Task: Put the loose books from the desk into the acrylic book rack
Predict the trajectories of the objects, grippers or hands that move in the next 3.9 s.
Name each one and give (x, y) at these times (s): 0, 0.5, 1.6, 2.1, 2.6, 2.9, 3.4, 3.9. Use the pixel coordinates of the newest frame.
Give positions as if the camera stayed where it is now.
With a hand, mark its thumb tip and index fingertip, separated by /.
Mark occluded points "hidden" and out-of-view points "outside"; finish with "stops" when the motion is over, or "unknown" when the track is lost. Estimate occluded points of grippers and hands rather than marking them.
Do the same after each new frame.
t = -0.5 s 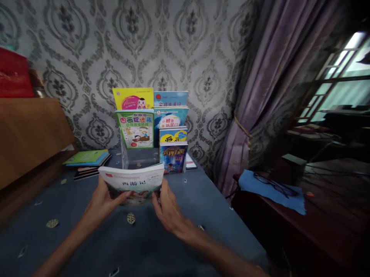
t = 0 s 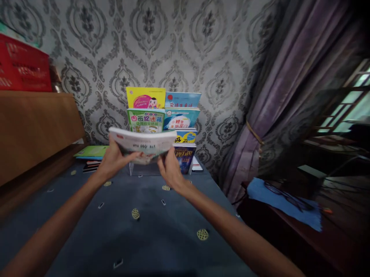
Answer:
white Journey to the West book: (143, 149) (147, 122) (145, 117) (145, 122) (145, 128) stops
right hand: (160, 157)/(163, 141) (160, 130)/(163, 117) (159, 127)/(158, 116) (156, 124)/(158, 110) (159, 121)/(155, 109) (158, 122)/(153, 109) (158, 120)/(152, 109) (158, 118)/(153, 110)

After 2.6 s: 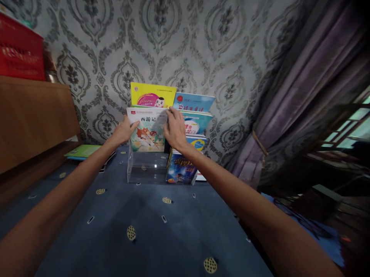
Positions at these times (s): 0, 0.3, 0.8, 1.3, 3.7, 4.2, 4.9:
right hand: (166, 124)/(162, 110) (164, 125)/(160, 110) (164, 123)/(158, 110) (165, 120)/(159, 110) (132, 208)/(123, 208) stops

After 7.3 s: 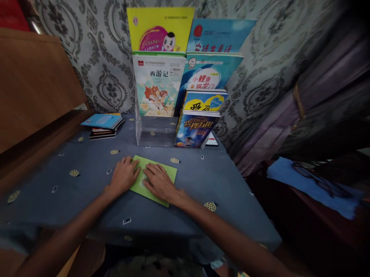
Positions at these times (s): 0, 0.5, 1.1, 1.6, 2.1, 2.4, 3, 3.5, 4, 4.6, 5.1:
green book with guitar-playing boy cover: (150, 179) (153, 180) (153, 181) (152, 180) (148, 180) (150, 173) (164, 166) (168, 180) stops
left hand: (139, 167)/(140, 163) (142, 169)/(148, 162) (146, 170)/(149, 161) (144, 185)/(146, 172) (144, 196)/(148, 183) (140, 179)/(140, 180) (144, 152)/(148, 161) (150, 168)/(150, 166) (154, 166)/(155, 159) (157, 163)/(160, 158) (173, 162)/(179, 158)
right hand: (143, 182)/(140, 173) (156, 179)/(158, 165) (163, 178)/(163, 166) (163, 178)/(163, 166) (164, 179)/(163, 170) (171, 177)/(165, 179) (174, 176)/(172, 176) (182, 176)/(184, 182) (166, 171)/(163, 164) (179, 160)/(174, 154) (181, 158)/(176, 150)

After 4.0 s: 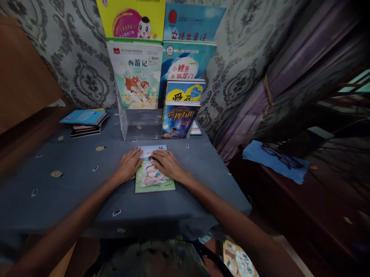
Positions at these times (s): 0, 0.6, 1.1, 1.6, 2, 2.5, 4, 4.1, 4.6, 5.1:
left hand: (141, 159)/(143, 152) (144, 155)/(148, 150) (160, 152)/(166, 148) (161, 176)/(172, 174) (157, 188)/(171, 188) (139, 161)/(144, 154) (139, 175)/(142, 168) (139, 174)/(141, 165) (139, 171)/(141, 161) (140, 162)/(138, 154)
right hand: (153, 161)/(150, 156) (166, 150)/(160, 145) (167, 148)/(163, 142) (166, 149)/(162, 143) (164, 151)/(161, 144) (163, 153)/(160, 146) (161, 190)/(154, 184) (162, 189)/(155, 181) (163, 185)/(160, 174) (163, 185)/(160, 174)

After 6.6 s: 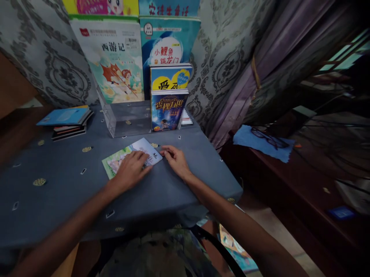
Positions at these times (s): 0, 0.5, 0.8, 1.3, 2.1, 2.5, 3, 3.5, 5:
left hand: (149, 163)/(149, 157) (149, 164)/(149, 164) (150, 165)/(149, 166) (120, 162)/(123, 157) (137, 183)/(140, 176) (136, 182)/(140, 176) (125, 162)/(127, 156) (126, 160)/(127, 161) (117, 144)/(116, 140)
right hand: (164, 152)/(159, 148) (165, 152)/(160, 146) (165, 152)/(160, 147) (159, 159)/(153, 155) (151, 154)/(144, 149) (148, 174)/(139, 170) (146, 171)/(142, 169) (145, 155)/(142, 151) (142, 162)/(138, 153)

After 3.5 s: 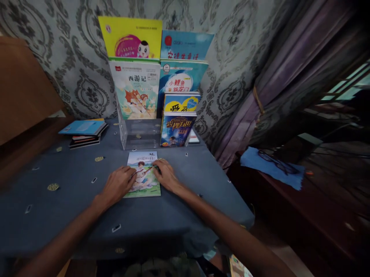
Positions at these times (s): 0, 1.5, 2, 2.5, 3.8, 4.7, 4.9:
green book with guitar-playing boy cover: (142, 173) (142, 174) (143, 172) (141, 170) (143, 162) (141, 157) (140, 157)
left hand: (136, 172)/(136, 173) (128, 156)/(127, 152) unknown
right hand: (154, 168)/(150, 164) (150, 175)/(147, 166) (154, 167)/(155, 153) (149, 163)/(146, 163) (156, 156)/(152, 154) (163, 162)/(162, 146) (161, 163)/(163, 145)

